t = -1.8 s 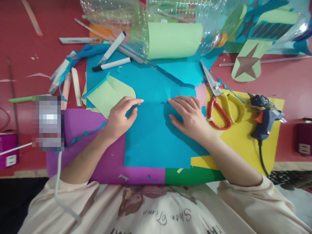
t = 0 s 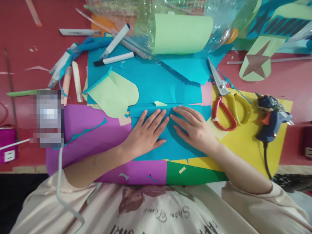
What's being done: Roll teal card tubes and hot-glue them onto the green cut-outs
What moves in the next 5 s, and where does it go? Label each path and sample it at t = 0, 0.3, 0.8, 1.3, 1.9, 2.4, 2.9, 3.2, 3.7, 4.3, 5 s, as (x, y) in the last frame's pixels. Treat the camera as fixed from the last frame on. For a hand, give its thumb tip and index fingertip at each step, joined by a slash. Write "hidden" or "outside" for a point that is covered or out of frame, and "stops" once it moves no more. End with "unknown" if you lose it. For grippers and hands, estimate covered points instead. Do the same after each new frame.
right hand: (174, 126)/(167, 117) (170, 132)/(164, 116) stops

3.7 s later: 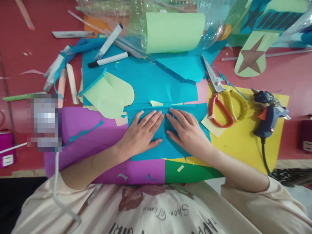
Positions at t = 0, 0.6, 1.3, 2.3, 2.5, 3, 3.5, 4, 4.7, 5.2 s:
left hand: (161, 137)/(163, 116) (161, 137)/(163, 116) (162, 137)/(162, 117) (163, 136)/(162, 117) (164, 135)/(162, 117) (163, 134)/(162, 118) (161, 136)/(159, 116) (157, 133)/(151, 115) (151, 131)/(146, 114) (148, 132)/(144, 115)
right hand: (167, 130)/(164, 117) (168, 131)/(164, 117) (167, 130)/(166, 118) (166, 121)/(159, 110) (165, 121)/(159, 109) (165, 120)/(159, 108) (167, 118)/(163, 107) (172, 119)/(170, 107) (174, 124)/(177, 106) (178, 126)/(184, 105)

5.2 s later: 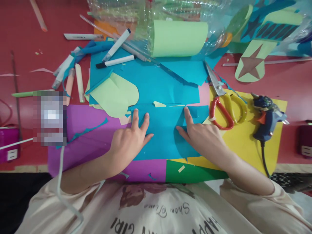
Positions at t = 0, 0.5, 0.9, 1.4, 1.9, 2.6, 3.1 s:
teal card sheet: (165, 133) (165, 132) (165, 133) (164, 133) (165, 134) (167, 128) (144, 53)
left hand: (151, 131)/(147, 115) (149, 131)/(147, 114) (149, 131)/(147, 115) (154, 127)/(148, 118) (151, 122)/(148, 116) (144, 112)/(143, 116) (122, 86)/(124, 87)
right hand: (180, 127)/(186, 107) (184, 125)/(194, 105) (183, 123)/(193, 105) (188, 116)/(190, 106) (182, 117)/(184, 106) (234, 92)/(216, 94) (220, 98)/(221, 89)

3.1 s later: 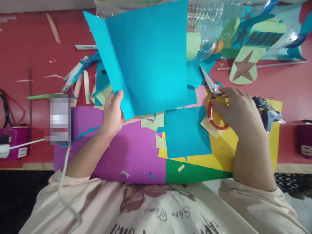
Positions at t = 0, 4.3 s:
teal card sheet: (144, 60) (144, 71)
scissors with red and yellow handles: (217, 98) (194, 146)
left hand: (124, 89)/(126, 90) (148, 111)/(140, 89)
right hand: (215, 100)/(216, 91) (197, 153)/(188, 155)

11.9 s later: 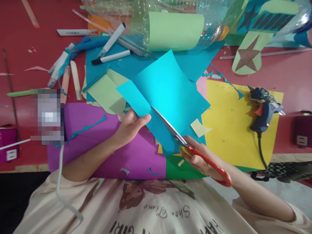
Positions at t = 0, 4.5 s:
teal card sheet: (166, 101) (174, 108)
left hand: (152, 115)/(145, 116) (149, 111)/(149, 96)

